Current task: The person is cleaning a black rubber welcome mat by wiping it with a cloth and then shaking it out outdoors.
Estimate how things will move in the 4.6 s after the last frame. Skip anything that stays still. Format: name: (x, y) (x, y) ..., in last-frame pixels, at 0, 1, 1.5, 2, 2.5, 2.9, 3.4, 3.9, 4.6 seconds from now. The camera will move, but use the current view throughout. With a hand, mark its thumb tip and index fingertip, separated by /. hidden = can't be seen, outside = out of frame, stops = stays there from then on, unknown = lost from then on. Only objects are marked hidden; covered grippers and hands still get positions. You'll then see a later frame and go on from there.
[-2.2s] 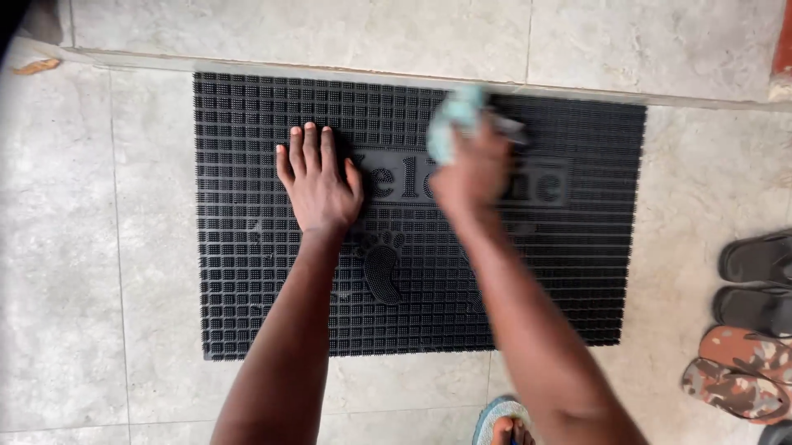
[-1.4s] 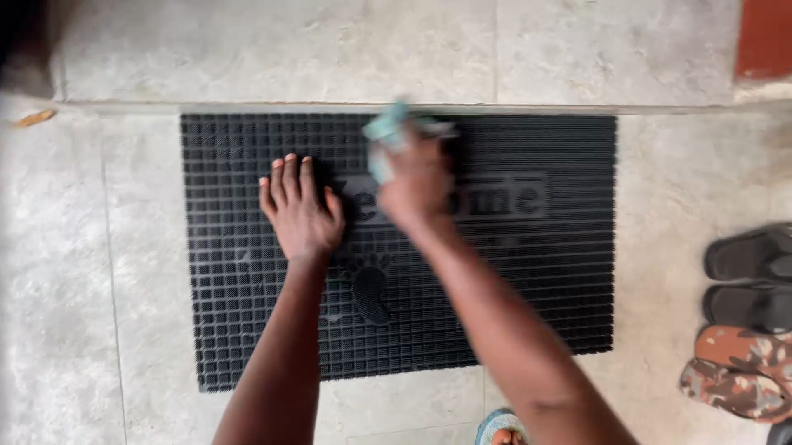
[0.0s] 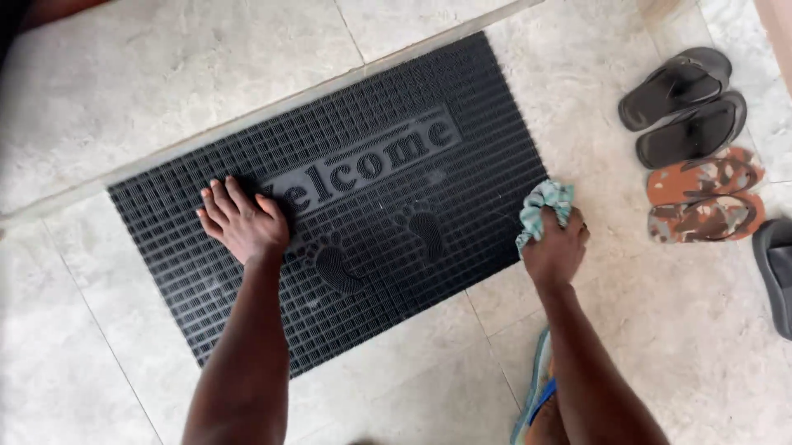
teal and white patterned cloth: (544, 213) (387, 166) (467, 82) (251, 161) (511, 131) (325, 284) (524, 248) (433, 250) (229, 308)
left hand: (260, 191)/(224, 172) (248, 192)/(213, 174) (243, 191)/(207, 174) (241, 202)/(207, 182) (240, 195)/(207, 179) (249, 199)/(217, 181) (254, 196)/(219, 179) (193, 256)/(152, 249) (261, 304)/(245, 267)
right hand: (521, 234)/(533, 203) (378, 208)/(366, 175) (462, 97)/(460, 72) (276, 169)/(255, 155) (508, 158)/(507, 123) (350, 310)/(328, 291) (524, 252)/(536, 228) (416, 280)/(414, 255) (321, 215)/(324, 198)

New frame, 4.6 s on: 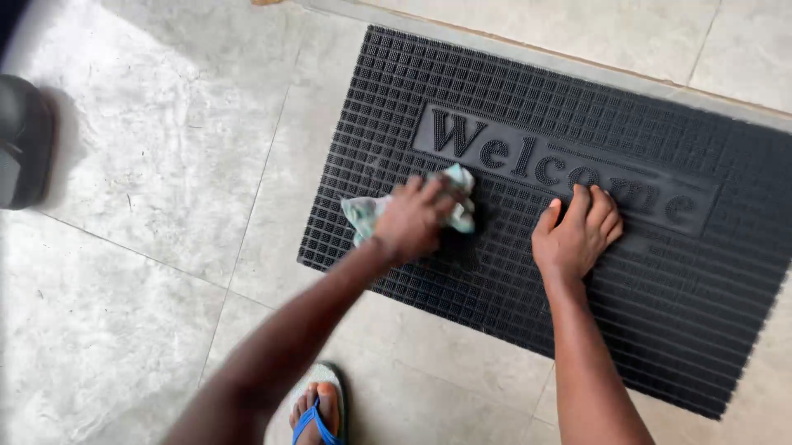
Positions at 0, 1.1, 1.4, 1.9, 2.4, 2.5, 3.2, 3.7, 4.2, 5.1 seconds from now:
teal and white patterned cloth: (411, 208) (318, 227) (474, 273) (420, 226) (335, 136) (361, 138) (549, 132) (393, 81) (482, 200) (702, 151)
left hand: (434, 228)/(452, 188) (348, 224)/(326, 197) (492, 288)/(499, 255) (462, 221)/(460, 192) (353, 124)/(313, 93) (368, 137)/(315, 102) (591, 138)/(609, 98) (384, 73)/(384, 40) (474, 201)/(453, 172) (482, 128)/(447, 91)
right hand: (554, 203)/(574, 190) (541, 198)/(558, 188) (541, 199)/(560, 184) (540, 199)/(559, 184) (541, 195)/(558, 179) (541, 194)/(559, 178) (525, 210)/(563, 181) (538, 200)/(565, 179) (540, 196)/(566, 175) (611, 171)/(626, 134)

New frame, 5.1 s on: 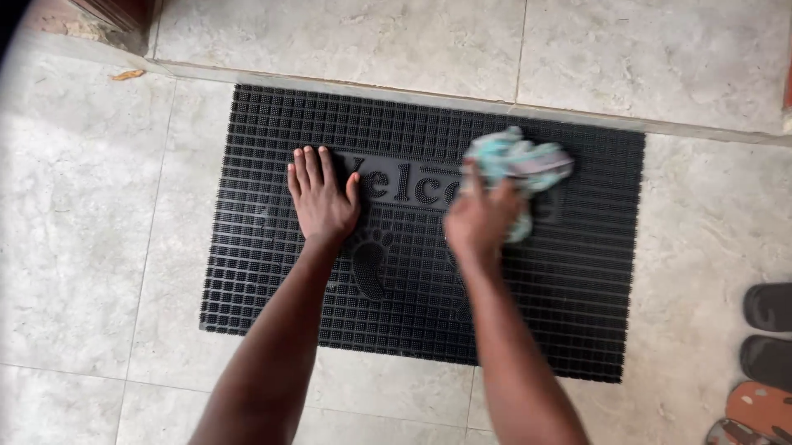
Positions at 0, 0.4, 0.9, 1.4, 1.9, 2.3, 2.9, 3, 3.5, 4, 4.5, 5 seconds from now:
teal and white patterned cloth: (516, 171) (491, 169) (323, 128) (576, 156) (364, 173) (582, 201) (503, 238) (592, 225) (378, 266) (458, 277) (536, 163) (580, 262)
left hand: (352, 174)/(316, 148) (340, 178)/(308, 150) (333, 182)/(299, 149) (339, 173)/(304, 147) (341, 180)/(311, 146) (345, 171)/(312, 144) (356, 175)/(323, 149) (356, 175)/(323, 149) (359, 180)/(328, 155) stops
right hand: (459, 196)/(461, 165) (495, 191)/(507, 185) (313, 165)/(307, 139) (556, 179)/(560, 160) (364, 212)/(359, 198) (543, 234)/(552, 215) (512, 240)/(535, 257) (571, 249)/(587, 240) (378, 313)/(387, 297) (423, 299)/(426, 281) (549, 186)/(541, 164) (582, 276)/(593, 256)

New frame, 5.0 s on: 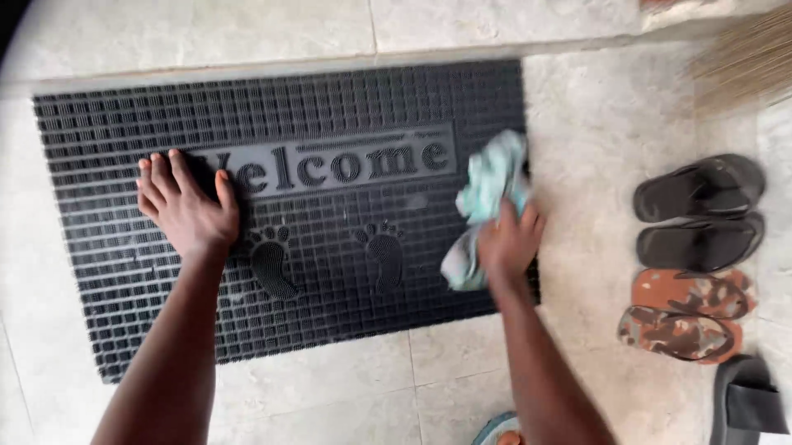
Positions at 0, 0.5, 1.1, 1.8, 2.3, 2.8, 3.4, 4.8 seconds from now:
teal and white patterned cloth: (490, 200) (507, 185) (334, 263) (266, 214) (437, 141) (303, 146) (199, 102) (45, 167)
left hand: (221, 171)/(168, 150) (224, 172)/(173, 151) (223, 164)/(170, 142) (207, 167)/(153, 143) (201, 175)/(138, 151) (204, 173)/(145, 148) (191, 183)/(130, 152) (127, 213)/(46, 177)
right hand: (495, 214)/(501, 193) (514, 215)/(518, 189) (359, 289)/(360, 275) (288, 248)/(293, 231) (407, 177)/(406, 150) (322, 162)/(336, 152) (181, 155)/(160, 122) (379, 159)/(390, 148)

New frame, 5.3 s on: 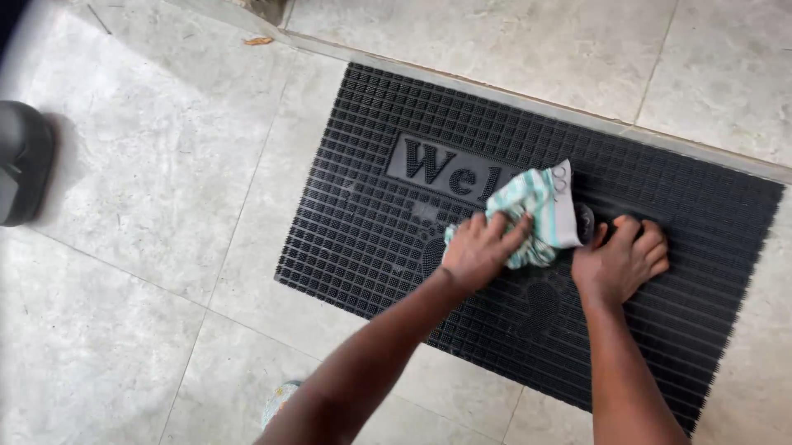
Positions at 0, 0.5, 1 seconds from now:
teal and white patterned cloth: (530, 218) (325, 191) (530, 218)
left hand: (497, 244)/(523, 212) (357, 232)/(323, 201) (523, 264)/(535, 214)
right hand: (596, 228)/(614, 228) (587, 226)/(608, 218) (581, 221)/(601, 219)

